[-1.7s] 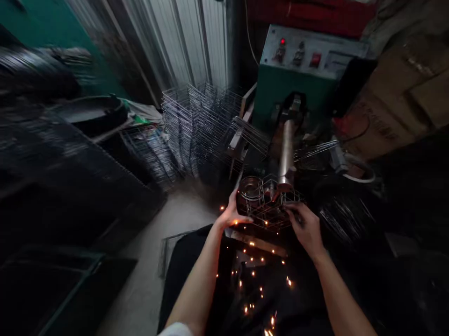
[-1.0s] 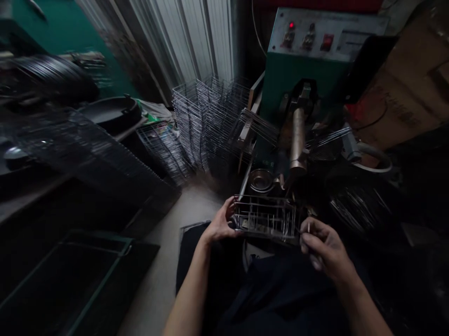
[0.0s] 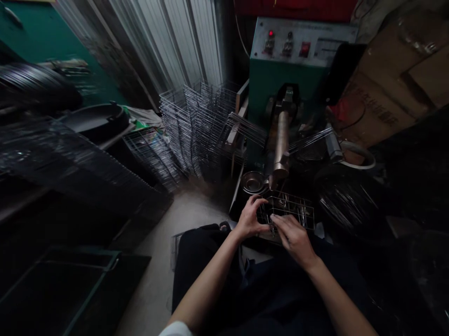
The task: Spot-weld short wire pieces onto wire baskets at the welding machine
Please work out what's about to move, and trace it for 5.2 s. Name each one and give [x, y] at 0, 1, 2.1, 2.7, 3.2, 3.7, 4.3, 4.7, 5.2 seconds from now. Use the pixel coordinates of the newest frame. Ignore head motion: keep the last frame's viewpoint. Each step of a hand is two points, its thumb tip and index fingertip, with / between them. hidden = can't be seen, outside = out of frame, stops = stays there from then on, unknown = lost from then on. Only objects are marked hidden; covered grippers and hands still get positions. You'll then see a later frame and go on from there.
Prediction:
small wire basket: [285, 215] [286, 202] [272, 192] [263, 201] [279, 224] [292, 214] [292, 212] [292, 209] [289, 201]
left hand: [271, 226]/[268, 203] [271, 210]/[268, 190] [260, 205]/[252, 175] [248, 219]/[241, 194] [264, 235]/[259, 209] [273, 225]/[270, 203] [273, 223]/[268, 202] [273, 219]/[268, 198] [272, 208]/[267, 189]
right hand: [281, 226]/[269, 215] [276, 207]/[266, 202] [282, 194]/[281, 194] [284, 222]/[288, 217] [270, 233]/[264, 232] [282, 227]/[270, 219] [280, 222]/[269, 216] [280, 217]/[269, 212] [278, 206]/[269, 202]

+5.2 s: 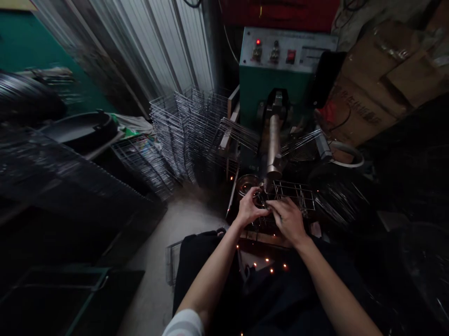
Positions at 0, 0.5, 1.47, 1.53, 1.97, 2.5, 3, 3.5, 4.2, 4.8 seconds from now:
small wire basket: [284, 203] [277, 194] hidden hidden hidden [276, 205] [268, 207] [272, 212] [269, 214] [268, 210]
left hand: [268, 211]/[262, 192] [267, 198]/[259, 182] unknown
right hand: [274, 209]/[264, 204] [273, 194]/[272, 187] [351, 280]/[354, 281] [348, 278]/[351, 278] [349, 277]/[350, 277] [351, 276]/[353, 274] [355, 280]/[358, 279] [365, 273]/[366, 283] [285, 225]/[282, 225] [279, 224]/[265, 215]

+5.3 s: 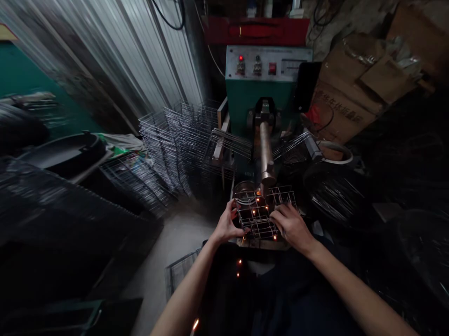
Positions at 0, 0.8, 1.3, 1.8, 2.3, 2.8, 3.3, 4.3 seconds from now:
small wire basket: [265, 213] [262, 205] [260, 198] [263, 209] [262, 249] [271, 219] [267, 214] [259, 197]
left hand: [249, 230]/[238, 199] [248, 220]/[237, 192] [247, 209]/[237, 183] [243, 233]/[237, 203] [251, 257]/[247, 224] [262, 231]/[260, 206] [262, 223]/[257, 201] [245, 215]/[229, 179]
right hand: [273, 216]/[269, 216] [269, 206]/[270, 208] [272, 195]/[270, 198] [288, 223]/[294, 222] [281, 259]/[275, 260] [280, 229]/[267, 222] [278, 221]/[262, 217] [291, 210]/[295, 211]

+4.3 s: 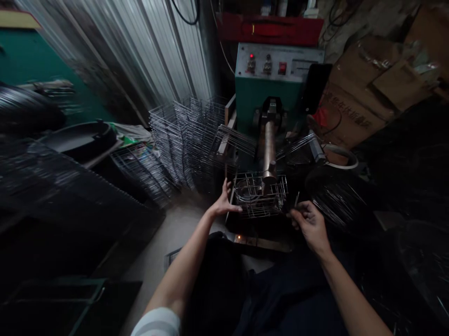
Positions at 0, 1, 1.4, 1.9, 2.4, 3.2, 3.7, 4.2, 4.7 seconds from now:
small wire basket: [259, 195] [269, 232] [270, 218] [266, 212] [261, 202] [256, 206] [265, 238] [271, 220] [267, 213]
short wire piece: [296, 201] [274, 241] hidden hidden hidden hidden hidden hidden hidden
left hand: [244, 211]/[231, 176] [257, 239]/[258, 209] [262, 229]/[258, 203] [261, 219]/[254, 195] [259, 204]/[251, 182] [239, 226]/[231, 196] [253, 247]/[252, 200] [261, 232]/[260, 188] [259, 221]/[257, 180]
right hand: [290, 210]/[293, 211] [280, 242]/[273, 239] [280, 230]/[265, 222] [277, 220]/[262, 212] [274, 204]/[267, 201] [276, 231]/[279, 230] [265, 245]/[259, 246] [278, 230]/[265, 222] [275, 219]/[263, 213]

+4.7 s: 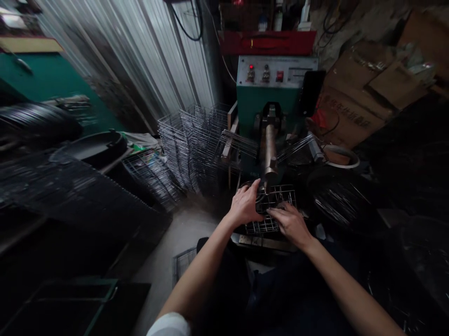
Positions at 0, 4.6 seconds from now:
left hand: [262, 217]/[259, 178] [212, 154]/[210, 149]
right hand: [278, 215]/[265, 210] [282, 233]/[286, 239]

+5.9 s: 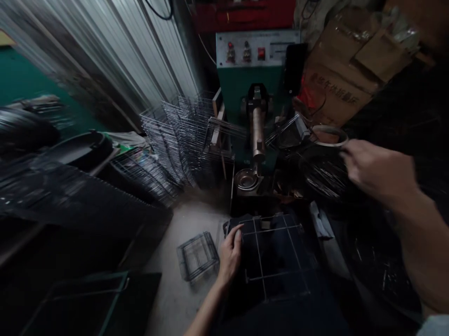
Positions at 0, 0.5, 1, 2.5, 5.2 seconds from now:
wide-mesh wire basket: [270, 257] [281, 253] [277, 254] [285, 264] [284, 254]
rectangular wire frame: hidden [284, 251] [280, 254] [291, 259] [347, 220]
left hand: [239, 231]/[243, 225] [240, 238]/[244, 228] [250, 248]/[245, 231] [248, 219]/[243, 199] [245, 263]/[240, 222]
right hand: [346, 154]/[342, 149] [312, 230]/[307, 217] unknown

